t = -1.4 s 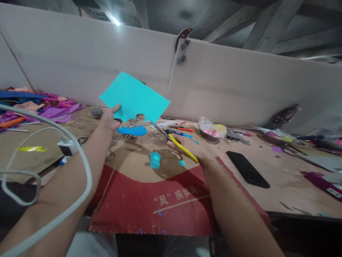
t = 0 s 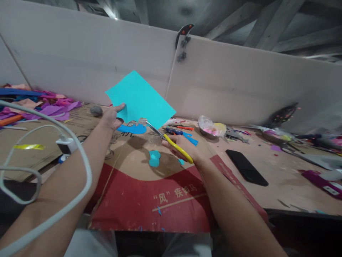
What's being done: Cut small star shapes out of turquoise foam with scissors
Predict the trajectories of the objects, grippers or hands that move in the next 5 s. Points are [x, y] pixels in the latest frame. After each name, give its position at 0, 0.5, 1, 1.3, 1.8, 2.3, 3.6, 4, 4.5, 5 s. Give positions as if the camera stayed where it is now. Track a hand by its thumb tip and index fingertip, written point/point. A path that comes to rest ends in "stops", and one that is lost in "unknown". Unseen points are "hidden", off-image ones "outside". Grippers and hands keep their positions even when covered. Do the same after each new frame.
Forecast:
turquoise foam sheet: [140, 99] [139, 98] [148, 99] [151, 96] [157, 96] [158, 96] [161, 97] [164, 100] [174, 105] [168, 102]
left hand: [128, 102]/[126, 96] [128, 101]/[125, 97] [138, 102]/[136, 100] [140, 102]/[139, 102] [143, 102]/[143, 106] [144, 102]/[144, 106] [145, 99]/[144, 102] [144, 101]/[143, 102] [157, 110]/[151, 111] [155, 116]/[152, 115]

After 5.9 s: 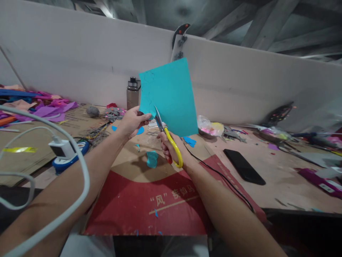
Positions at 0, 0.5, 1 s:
turquoise foam sheet: [169, 96] [170, 101] [170, 105]

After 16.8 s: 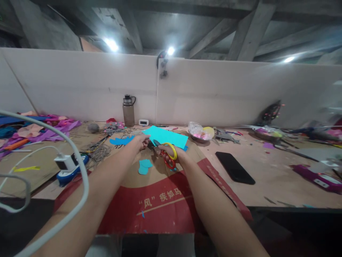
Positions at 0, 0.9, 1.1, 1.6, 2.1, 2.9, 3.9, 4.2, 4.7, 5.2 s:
turquoise foam sheet: [166, 136] [132, 120] [133, 120] [137, 124] [139, 124] [143, 121] [149, 118] [149, 120] [155, 120] [155, 126]
scissors with yellow and red handles: [164, 149] [157, 141] [157, 142] [157, 141] [157, 141] [155, 144] [157, 143] [155, 143] stops
left hand: [150, 133]/[151, 136] [136, 125]/[131, 125] [138, 124]/[134, 126] [143, 125]/[141, 128] [144, 125]/[142, 124] [144, 125]/[138, 125] [145, 127]/[142, 126] [144, 128]/[140, 126] [144, 126]/[140, 126] [144, 129]/[141, 125]
right hand: [155, 146]/[160, 153] [146, 143]/[152, 146] [147, 140]/[151, 146] [148, 139]/[152, 145] [148, 137]/[152, 144] [145, 140]/[150, 148] [147, 139]/[152, 147] [146, 141]/[152, 148] [148, 141]/[151, 150] [146, 144]/[151, 151]

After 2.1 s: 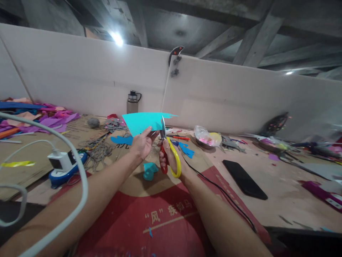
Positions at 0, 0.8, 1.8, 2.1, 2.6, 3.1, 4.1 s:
turquoise foam sheet: [145, 122] [150, 120] [157, 118] [155, 120] [162, 121] [162, 127] [173, 127]
scissors with yellow and red handles: [167, 143] [164, 146] [166, 145] [165, 146] [164, 146] [163, 148] [163, 149]
left hand: [152, 124]/[151, 123] [152, 124]/[146, 124] [153, 126]/[150, 125] [151, 127]/[148, 124] [153, 126]/[148, 125] [152, 129]/[149, 124] [151, 133]/[146, 130]
right hand: [158, 138]/[160, 146] [155, 141]/[158, 150] [156, 140]/[160, 149] [155, 143]/[159, 151] [157, 143]/[158, 152] [154, 145]/[158, 154] [153, 144]/[156, 154]

